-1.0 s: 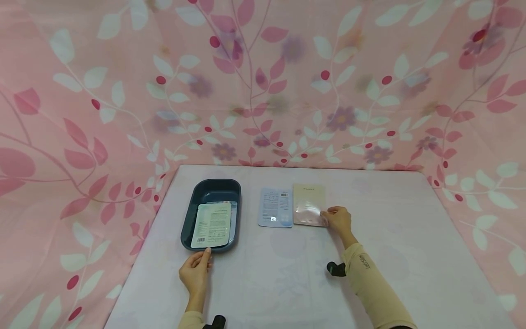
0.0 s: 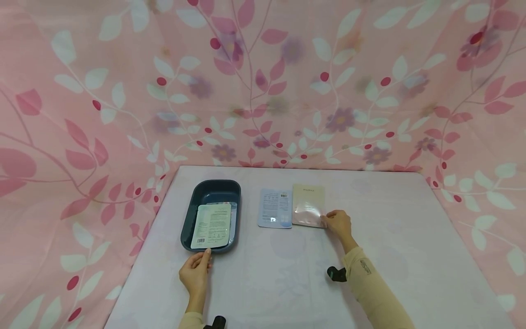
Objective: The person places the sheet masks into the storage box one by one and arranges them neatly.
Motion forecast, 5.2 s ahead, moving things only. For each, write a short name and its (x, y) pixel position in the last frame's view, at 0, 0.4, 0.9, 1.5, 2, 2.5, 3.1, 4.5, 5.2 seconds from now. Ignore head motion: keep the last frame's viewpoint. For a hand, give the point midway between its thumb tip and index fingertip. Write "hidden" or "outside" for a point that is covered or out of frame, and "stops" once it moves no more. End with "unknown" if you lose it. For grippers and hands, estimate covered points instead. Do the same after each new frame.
cream and pink sheet mask packet: (309, 206) (309, 206) (309, 206) (309, 205) (308, 202) (306, 196) (297, 202) (226, 204) (202, 205)
right hand: (325, 219) (324, 226) (324, 226) (322, 223) (323, 217) (318, 204) (306, 192) (220, 195) (205, 201)

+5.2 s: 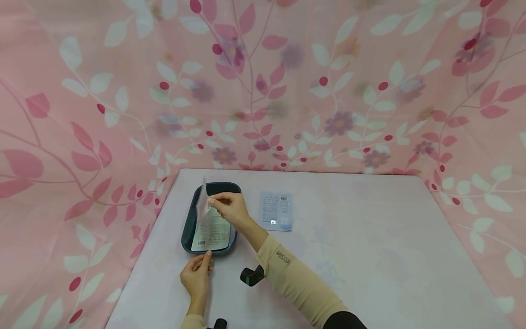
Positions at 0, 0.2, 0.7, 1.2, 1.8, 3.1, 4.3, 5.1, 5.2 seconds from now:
cream and pink sheet mask packet: (203, 207) (199, 210) (210, 203) (222, 209) (215, 218) stops
right hand: (206, 202) (210, 208) (224, 205) (232, 213) (224, 230) (284, 225) (296, 234) (288, 229) (288, 229)

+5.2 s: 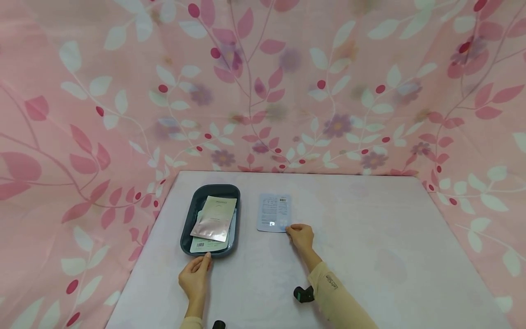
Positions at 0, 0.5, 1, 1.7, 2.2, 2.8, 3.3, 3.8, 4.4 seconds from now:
light blue sheet mask packet: (275, 213) (274, 208) (270, 210) (234, 205) (216, 207) (213, 212) (218, 213) stops
right hand: (287, 230) (287, 220) (273, 200) (236, 193) (218, 197) (214, 208) (221, 226) stops

